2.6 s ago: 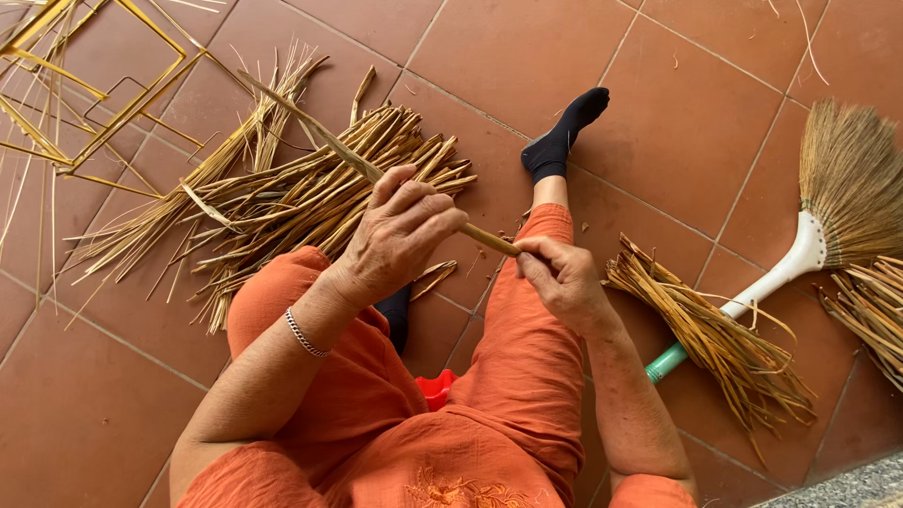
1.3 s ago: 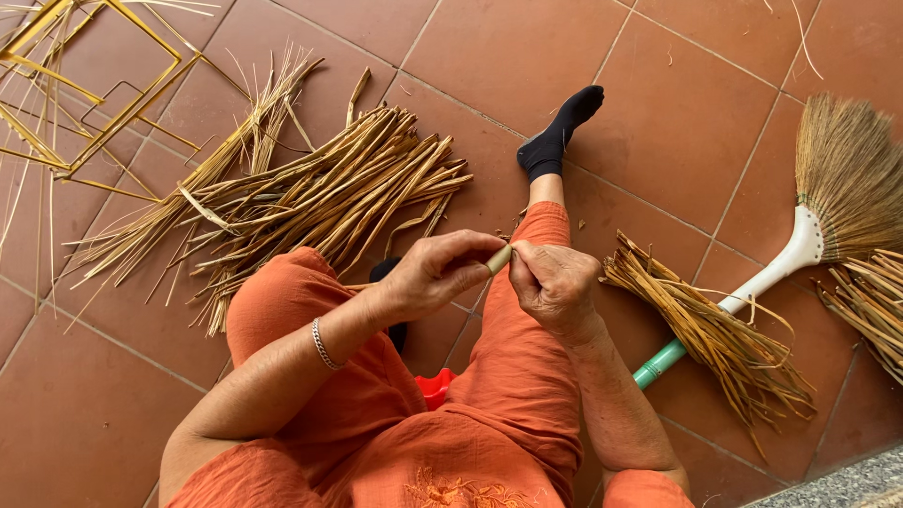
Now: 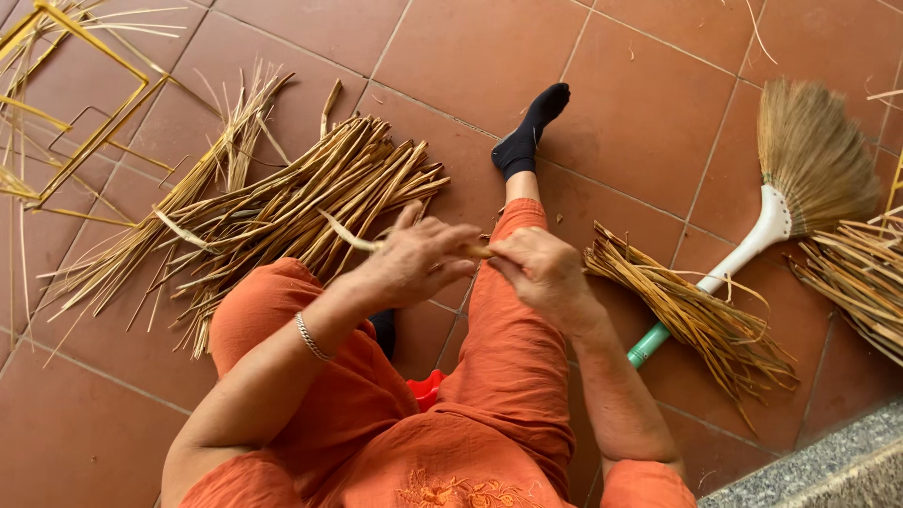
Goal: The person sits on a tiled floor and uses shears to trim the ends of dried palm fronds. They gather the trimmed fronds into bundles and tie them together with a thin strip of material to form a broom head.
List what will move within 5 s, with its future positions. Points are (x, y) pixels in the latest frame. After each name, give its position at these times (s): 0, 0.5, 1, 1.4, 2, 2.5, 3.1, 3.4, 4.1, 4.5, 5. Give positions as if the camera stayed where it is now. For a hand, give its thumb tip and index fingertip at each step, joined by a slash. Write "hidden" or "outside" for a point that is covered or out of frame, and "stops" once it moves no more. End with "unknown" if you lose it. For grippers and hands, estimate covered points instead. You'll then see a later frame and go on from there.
long dried palm frond: (370, 246) (484, 251) (506, 256) (533, 303) (686, 324) (803, 311) (673, 295) hidden hidden hidden hidden
handful of dried palm fronds: hidden hidden hidden hidden hidden hidden hidden hidden (363, 204) (386, 227) (358, 227)
left hand: (466, 271)/(473, 237) (476, 251)/(477, 255) (515, 246)/(513, 276) (537, 318)/(519, 340) (522, 329)/(514, 333) (487, 274)/(486, 271) (405, 247)/(405, 251) (362, 208)/(359, 209) (370, 199)/(369, 178) (395, 194)/(395, 187) (356, 166)/(361, 161)
right hand: (486, 260)/(488, 246) (547, 208)/(527, 192) (550, 204)/(524, 205) (649, 225)/(637, 223) outside/(871, 314) (691, 251)/(688, 247) (595, 253)/(603, 236) (561, 209)/(562, 200) (535, 277)/(540, 271) (502, 300)/(513, 297) (509, 326)/(519, 317)

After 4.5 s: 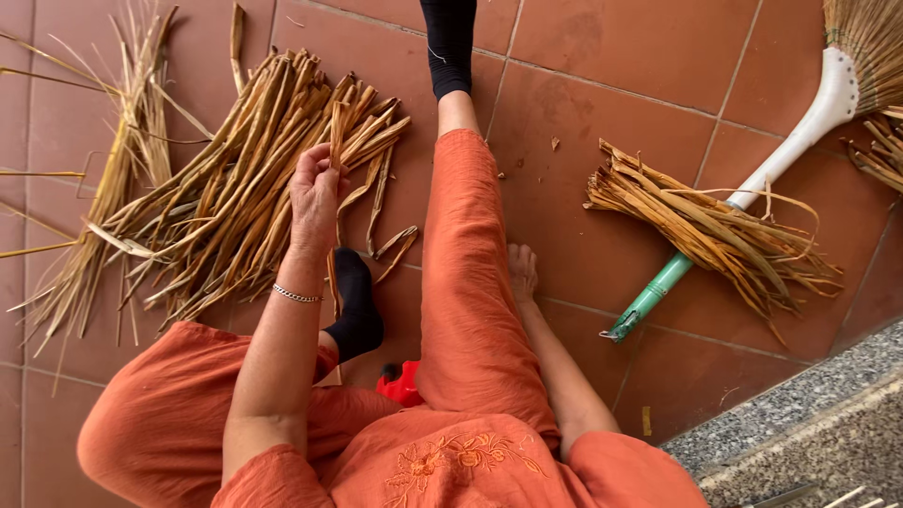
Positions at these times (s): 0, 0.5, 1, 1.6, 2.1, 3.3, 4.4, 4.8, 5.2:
black-handled metal shears: hidden hidden hidden hidden (451, 348) (449, 223) (441, 230) (430, 244) (425, 252)
handful of dried palm fronds: (334, 205) (290, 227) (118, 334) (179, 226) (362, 306) (303, 245) (332, 243) (376, 258) (377, 264)
left hand: (336, 160)/(336, 149) (264, 152)/(270, 140) (37, 269)/(34, 245) (176, 216)/(184, 206) (356, 248)/(369, 237) (356, 190)/(335, 177) (377, 193)/(374, 191) (374, 183)/(382, 185) (381, 192)/(384, 197)
right hand: (492, 251)/(504, 245) (503, 276)/(513, 264) (490, 297)/(501, 282) (523, 311)/(538, 299) (447, 373)/(436, 314) (451, 228)/(434, 229) (430, 238)/(428, 236) (421, 253)/(422, 240) (412, 267)/(417, 249)

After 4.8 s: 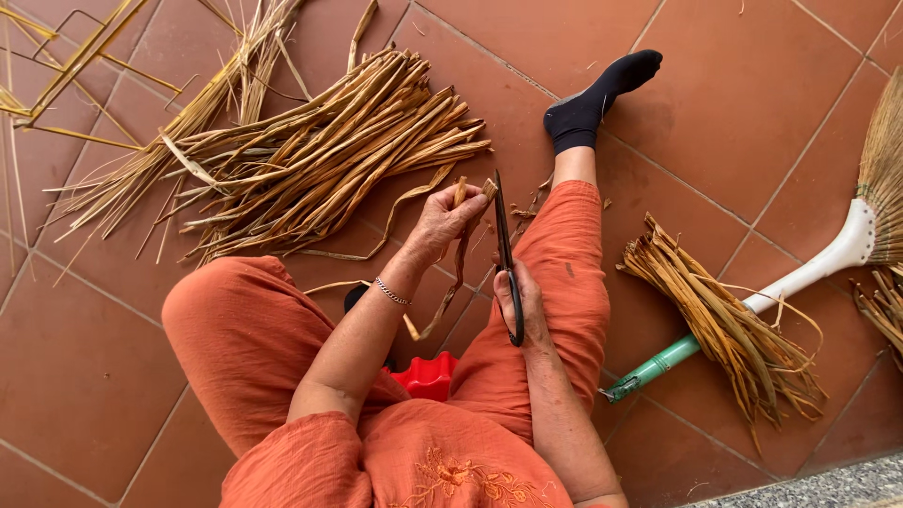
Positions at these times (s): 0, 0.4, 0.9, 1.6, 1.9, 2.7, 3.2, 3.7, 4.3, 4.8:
black-handled metal shears: (506, 264) (505, 270) (503, 269) (527, 255) (531, 256) (515, 277) (495, 287) (495, 288) (533, 274) (532, 269)
handful of dried palm fronds: (459, 261) (458, 266) (461, 262) (386, 230) (446, 253) (460, 283) (447, 277) (450, 279) (401, 257) (412, 227)
left hand: (483, 197)/(485, 200) (486, 206)/(483, 210) (482, 206)/(481, 212) (437, 200)/(442, 192) (468, 223)/(464, 210) (482, 237)/(484, 238) (468, 227)/(470, 232) (472, 230)/(470, 233) (419, 192)/(419, 195) (451, 185)/(457, 182)
right hand: (499, 269)/(496, 258) (496, 280)/(493, 264) (497, 273)/(492, 269) (545, 252)/(506, 253) (508, 256)/(510, 248) (492, 288)/(497, 270) (488, 306)/(490, 273) (488, 307)/(487, 277) (551, 276)/(513, 266) (552, 272)/(511, 263)

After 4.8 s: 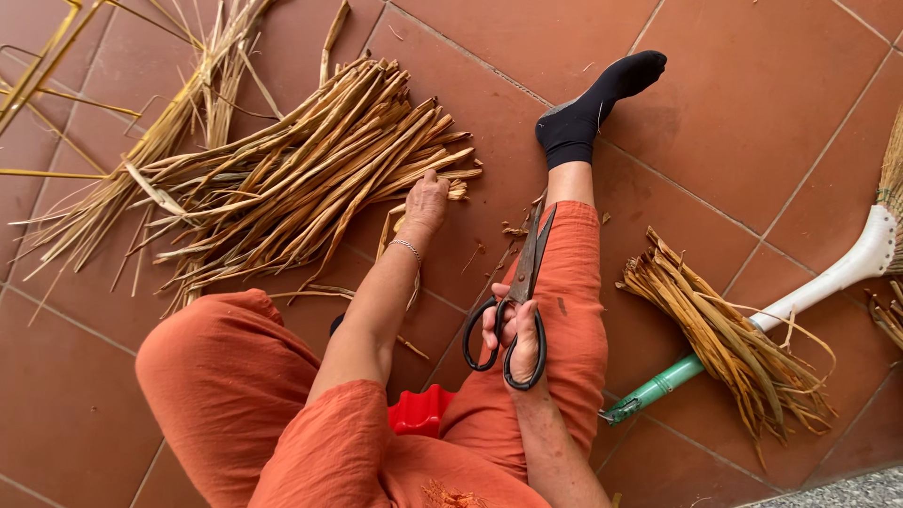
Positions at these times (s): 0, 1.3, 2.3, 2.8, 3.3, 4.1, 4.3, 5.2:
black-handled metal shears: (518, 298) (493, 323) (510, 298) (494, 301) (486, 317) (516, 300) (518, 302) (492, 315)
handful of dried palm fronds: (398, 240) (433, 318) (436, 221) (443, 268) (430, 298) (396, 239) (406, 235) (439, 307)
left hand: (438, 196)/(444, 192) (478, 255)/(476, 266) (457, 160)/(464, 151) (476, 205)/(477, 213) (470, 241)/(468, 250) (452, 182)/(447, 175) (459, 180)/(464, 169) (479, 245)/(477, 248)
right hand: (538, 303)/(497, 290) (484, 336)/(479, 320) (532, 303)/(490, 292) (492, 310)/(479, 292) (477, 335)/(480, 307) (533, 307)/(495, 289) (537, 308)/(498, 289) (479, 329)/(485, 304)

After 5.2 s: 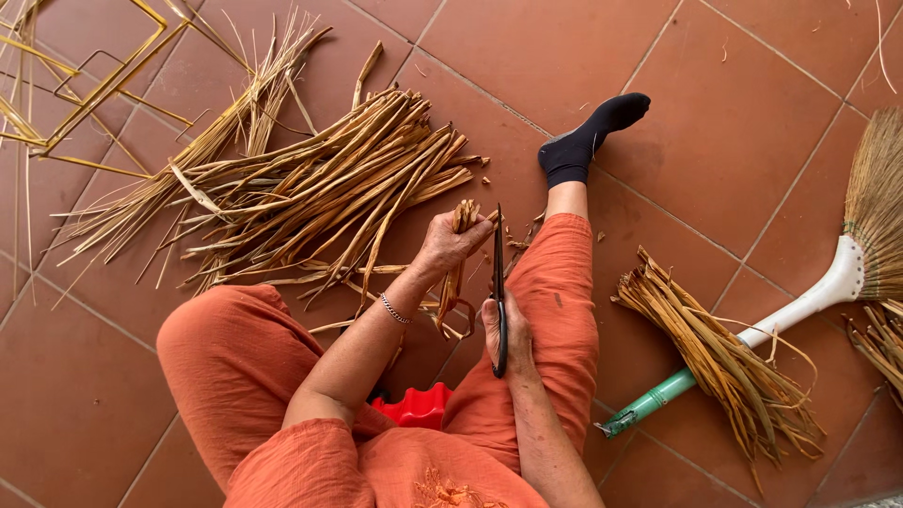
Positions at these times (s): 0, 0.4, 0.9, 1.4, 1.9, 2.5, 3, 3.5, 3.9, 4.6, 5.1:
black-handled metal shears: (499, 292) (495, 298) (511, 287) (500, 287) (503, 282) (511, 291) (528, 288) (532, 278) (527, 278) (520, 279) (491, 290)
handful of dried palm fronds: (451, 282) (451, 286) (416, 265) (399, 238) (421, 264) (425, 303) (433, 309) (448, 319) (468, 304) (467, 303) (437, 289)
left hand: (490, 225)/(488, 229) (484, 226)/(481, 240) (431, 198)/(424, 202) (414, 185)/(412, 180) (446, 214)/(447, 212) (456, 263)/(458, 258) (463, 274)/(464, 269) (483, 275)/(485, 275) (501, 269)/(501, 265) (494, 267)/(493, 260) (456, 234)/(455, 239)
right hand: (488, 302)/(493, 286) (485, 307)/(489, 296) (530, 284)/(495, 282) (510, 283)/(484, 285) (505, 283)/(492, 271) (507, 297)/(498, 283) (530, 292)/(510, 284) (502, 291)/(514, 271) (500, 290)/(513, 266) (493, 291)/(509, 265) (485, 306)/(483, 277)

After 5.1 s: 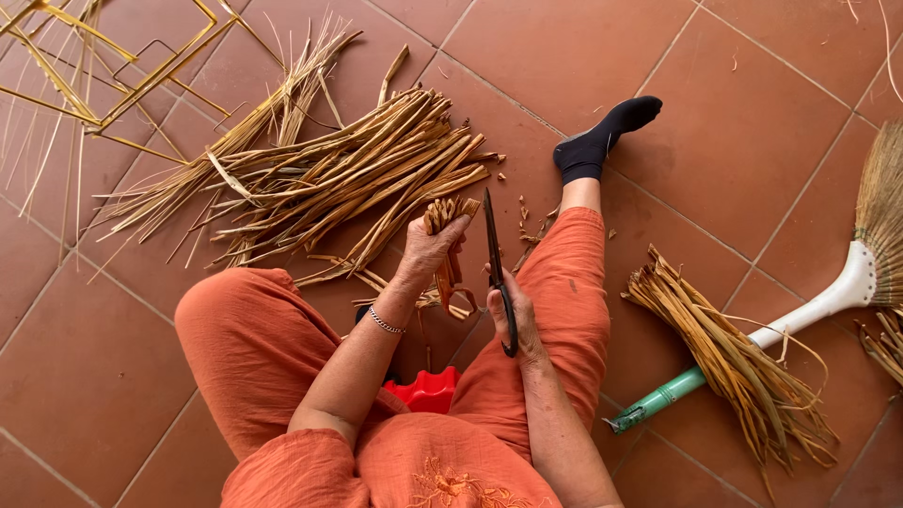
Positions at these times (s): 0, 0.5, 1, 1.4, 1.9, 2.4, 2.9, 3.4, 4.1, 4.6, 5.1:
handful of dried palm fronds: (446, 271) (448, 272) (448, 273) (454, 278) (414, 265) (429, 225) (452, 241) (448, 268) (448, 270) (433, 262) (427, 229)
left hand: (466, 218)/(465, 224) (468, 220)/(466, 225) (470, 223)/(467, 231) (476, 230)/(472, 239) (433, 213)/(432, 214) (467, 182)/(462, 174) (478, 191)/(477, 190) (478, 218)/(477, 223) (475, 220)/(477, 222) (450, 208)/(448, 203) (461, 176)/(457, 167)
right hand: (492, 289)/(491, 264) (483, 293)/(486, 268) (480, 296)/(482, 283) (488, 290)/(485, 279) (525, 261)/(495, 270) (523, 259)/(493, 269) (494, 270)/(487, 269) (482, 287)/(490, 274) (480, 286)/(485, 283) (514, 268)/(488, 278) (518, 272)/(488, 278)

